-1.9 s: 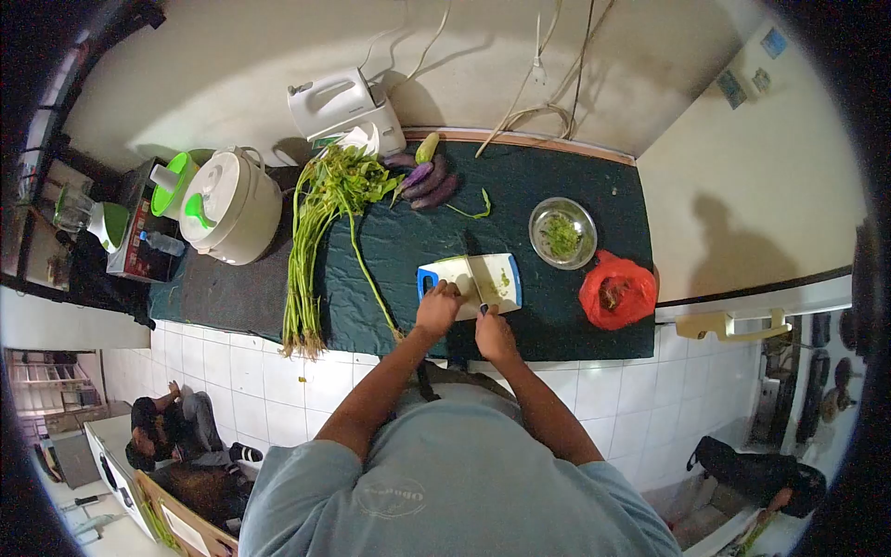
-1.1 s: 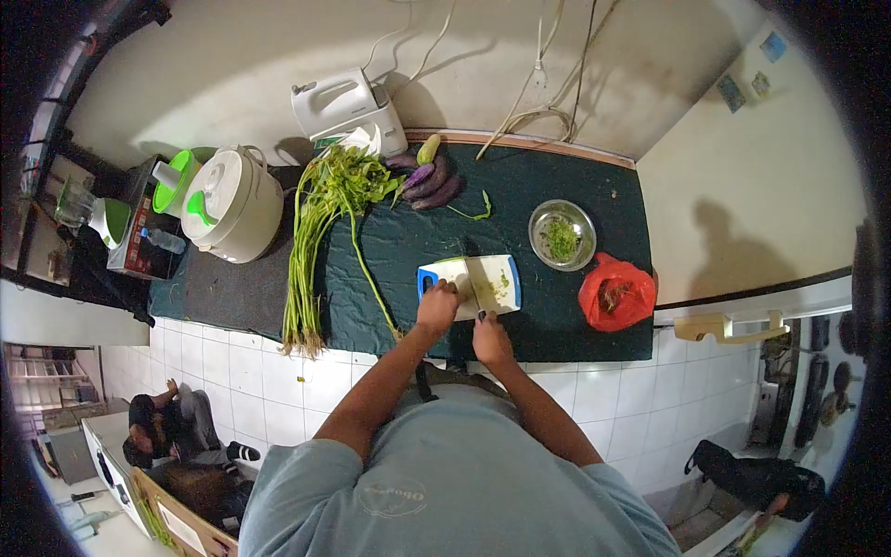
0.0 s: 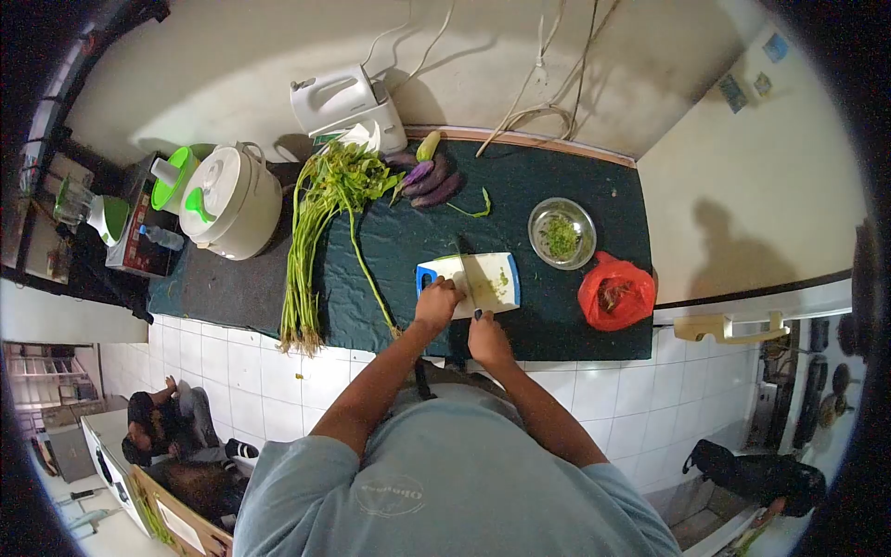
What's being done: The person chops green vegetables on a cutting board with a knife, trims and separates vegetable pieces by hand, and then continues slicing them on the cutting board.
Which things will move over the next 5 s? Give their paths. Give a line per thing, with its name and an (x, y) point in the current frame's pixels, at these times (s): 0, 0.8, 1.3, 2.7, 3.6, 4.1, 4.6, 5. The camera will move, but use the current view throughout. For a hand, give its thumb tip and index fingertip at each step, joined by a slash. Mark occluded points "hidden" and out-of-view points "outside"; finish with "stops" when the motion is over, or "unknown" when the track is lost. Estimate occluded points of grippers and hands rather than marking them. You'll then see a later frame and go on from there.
large kitchen knife with black handle: (468, 283) (465, 280) (464, 283) (461, 283) (459, 281) (456, 280) (459, 292) (495, 287)
left hand: (455, 301)/(457, 297) (455, 301)/(458, 298) (458, 299)/(457, 296) (455, 298)/(451, 298) (450, 311)/(454, 302) (450, 312)/(456, 299) (449, 311)/(454, 301) (479, 305)/(480, 297)
right hand: (473, 320)/(484, 319) (470, 318)/(480, 316) (469, 320)/(480, 320) (468, 316)/(478, 317) (462, 312)/(473, 311) (464, 312)/(474, 310) (465, 323)/(476, 322) (502, 318)/(514, 317)

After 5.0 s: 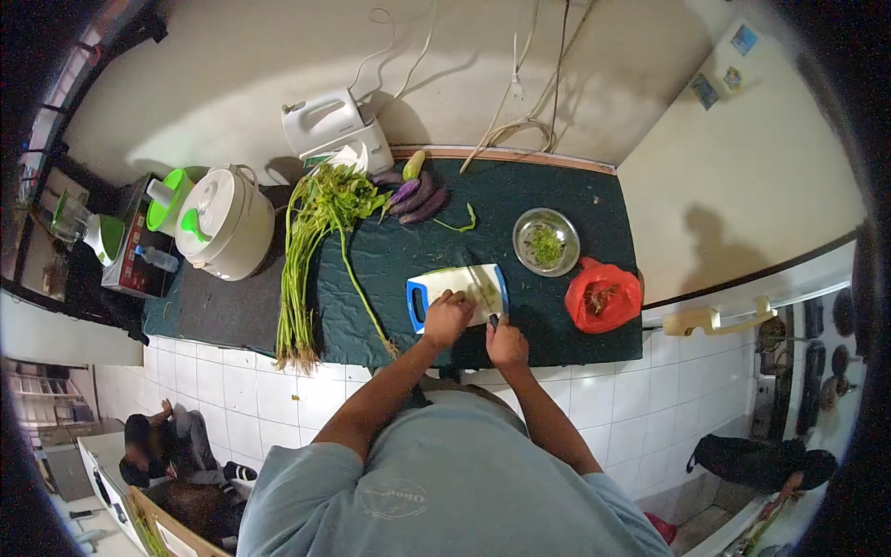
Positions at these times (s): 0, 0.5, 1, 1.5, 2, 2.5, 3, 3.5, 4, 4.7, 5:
large kitchen knife with black handle: (483, 297) (502, 316) (478, 326) (482, 319) (487, 324) (485, 329) (504, 314) (510, 276) (546, 255) (533, 275) (505, 293)
white and blue cutting board: (458, 297) (458, 297) (458, 297) (458, 297) (458, 297) (461, 295) (466, 289) (498, 232) (521, 228) (467, 291) (459, 293)
pile of chopped green stalk bits: (489, 292) (489, 292) (489, 292) (489, 292) (489, 292) (489, 292) (491, 290) (517, 242) (549, 243) hidden hidden
left hand: (468, 314)/(469, 307) (477, 309)/(497, 288) (439, 263)/(441, 261) (435, 262)/(438, 260) (421, 260)/(421, 252) (414, 301)/(405, 294) (422, 285)/(426, 284) (437, 238)/(442, 239) (469, 235)/(473, 237) (410, 299)/(415, 298) (406, 301)/(403, 297)
right hand: (491, 326)/(502, 325) (512, 346)/(523, 341) (499, 361)/(509, 355) (502, 354)/(510, 348) (507, 360)/(518, 353) (505, 363)/(514, 358) (528, 349)/(535, 346) (529, 309)/(536, 308) (557, 288)/(561, 295) (547, 309)/(553, 315) (520, 320)/(528, 322)

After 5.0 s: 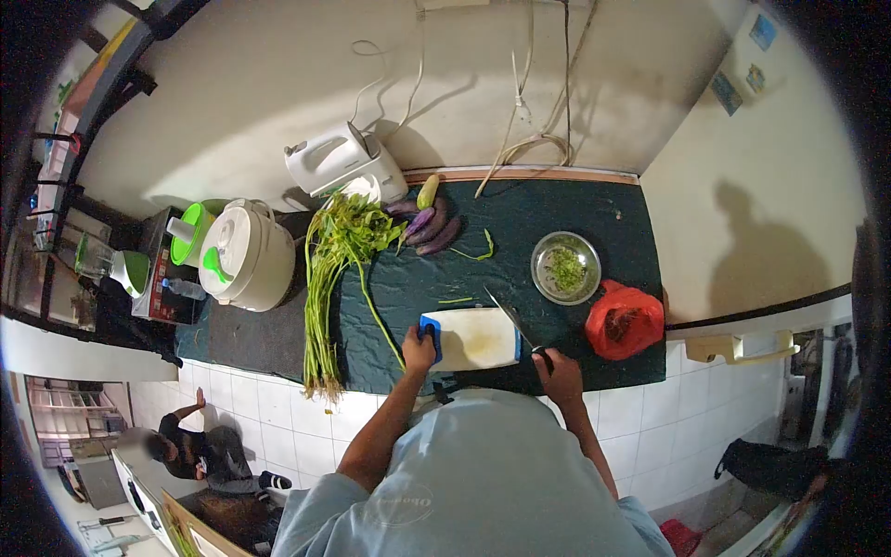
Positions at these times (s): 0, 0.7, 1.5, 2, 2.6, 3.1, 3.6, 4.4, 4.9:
large kitchen knife with black handle: (521, 329) (523, 344) (531, 342) (526, 345) (524, 345) (523, 338) (512, 292) (502, 280) (508, 282)
short green stalk piece: (455, 301) (457, 298) (478, 345) (481, 338) (470, 305) (471, 294) (479, 300) (489, 310) (489, 317)
left hand: (425, 334)/(423, 330) (459, 306)/(456, 301) (474, 365)/(482, 356) (478, 362)/(474, 347) (468, 315)/(465, 313) (471, 299)/(478, 291) (480, 307)/(490, 297) (486, 323)/(484, 313) (491, 330)/(485, 321)
right hand: (535, 357)/(544, 357) (543, 373)/(552, 370) (551, 368)/(558, 367) (546, 376)/(553, 374) (547, 379)/(552, 376) (539, 375)/(546, 373) (536, 340)/(522, 339) (523, 344)/(499, 373) (539, 352)/(506, 381)

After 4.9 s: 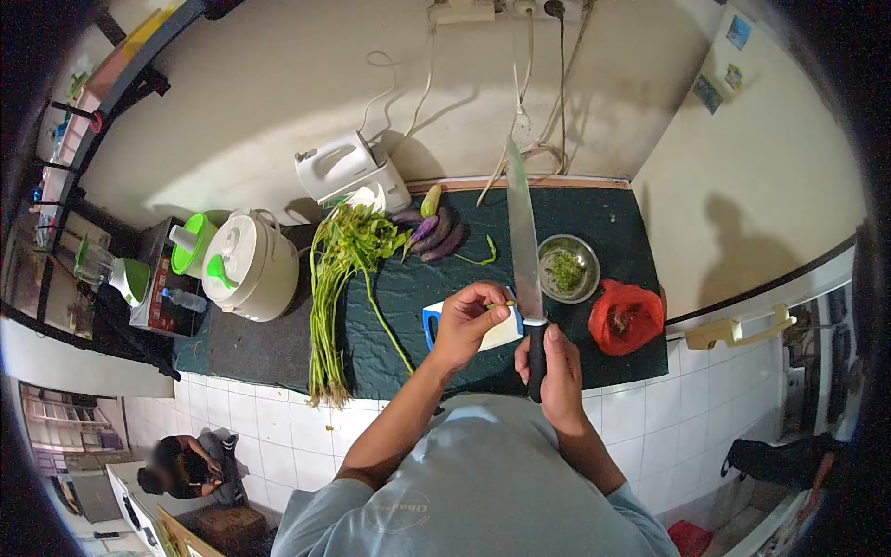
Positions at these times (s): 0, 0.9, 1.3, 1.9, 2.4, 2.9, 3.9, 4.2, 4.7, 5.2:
large kitchen knife with black handle: (525, 262) (519, 260) (520, 260) (516, 272) (512, 281) (502, 286) (510, 283) (507, 283) (505, 279) (524, 270)
short green stalk piece: (504, 304) (503, 301) (506, 302) (511, 310) (524, 322) (522, 333) (526, 333) (529, 341) (532, 344) (515, 313)
left hand: (508, 313)/(503, 305) (508, 307)/(506, 298) (511, 307)/(508, 300) (513, 319)/(502, 281) (517, 317)/(518, 309) (515, 326)/(513, 317) (516, 330)/(515, 317) (517, 335)/(516, 322) (516, 333)/(515, 318) (500, 310)/(500, 307)
right hand: (558, 324)/(528, 358) (555, 323)/(517, 319) (553, 325)/(521, 314) (550, 341)/(529, 314) (539, 355)/(530, 320) (535, 357)/(525, 325) (541, 355)/(528, 323) (537, 354)/(528, 327) (534, 355)/(526, 325) (545, 337)/(534, 308)

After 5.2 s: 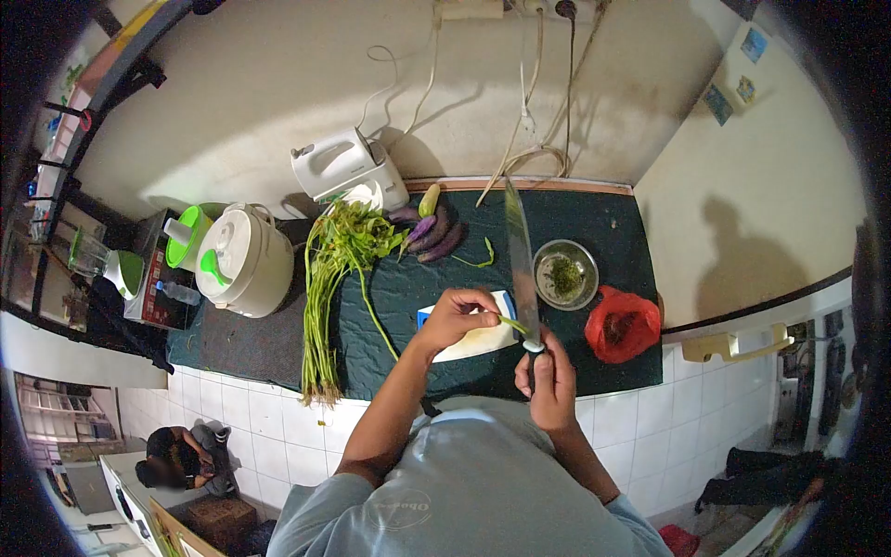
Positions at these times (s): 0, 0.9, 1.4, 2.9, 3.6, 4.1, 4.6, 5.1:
large kitchen knife with black handle: (523, 283) (512, 299) (538, 249) (531, 280) (522, 283) (516, 291) (502, 291) (495, 288)
short green stalk piece: (512, 324) (469, 297) (496, 315) (509, 318) (512, 322) (511, 330) (506, 333) (503, 333)
left hand: (497, 320)/(497, 317) (453, 306)/(454, 306) (477, 324)/(481, 320) (506, 319)/(512, 312) (509, 323)/(512, 315) (503, 328)/(508, 318) (490, 326)/(497, 316) (485, 323)/(487, 316)
right hand: (542, 354)/(532, 322) (521, 341)/(526, 323) (517, 309)/(548, 277) (561, 350)/(517, 333) (554, 355)/(516, 330) (547, 361)/(510, 330) (534, 359)/(501, 335) (524, 352)/(495, 330)

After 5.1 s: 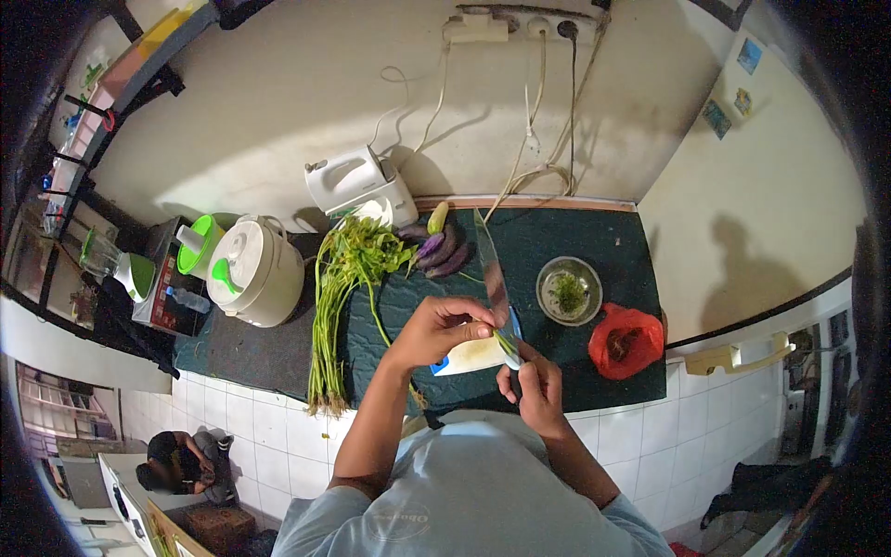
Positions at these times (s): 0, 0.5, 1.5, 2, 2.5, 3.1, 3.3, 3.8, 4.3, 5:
large kitchen knife with black handle: (498, 299) (498, 299) (507, 293) (507, 292) (557, 281) (551, 305) (545, 308) (537, 313) (526, 316) (543, 259)
short green stalk piece: (505, 343) (509, 346) (515, 339) (513, 340) (508, 309) (493, 331) (492, 332) (492, 332) (492, 332) hidden
short green stalk piece: hidden hidden hidden hidden hidden (460, 315) (460, 315) (459, 315) (475, 318) (514, 325)
left hand: (488, 333)/(491, 326) (495, 331)/(497, 327) (500, 326)/(502, 322) (502, 330)/(502, 326) (486, 315)/(490, 312) (480, 337)/(483, 327) (468, 330)/(473, 322) (457, 323)/(455, 316) (461, 316)/(458, 314) (514, 339)/(507, 328)
right hand: (525, 359)/(498, 340) (524, 357)/(503, 336) (529, 365)/(516, 331) (526, 359)/(512, 331) (566, 342)/(559, 314) (563, 354)/(558, 331) (558, 352)/(554, 330) (549, 354)/(546, 334) (539, 353)/(536, 335) (526, 321)/(536, 308)

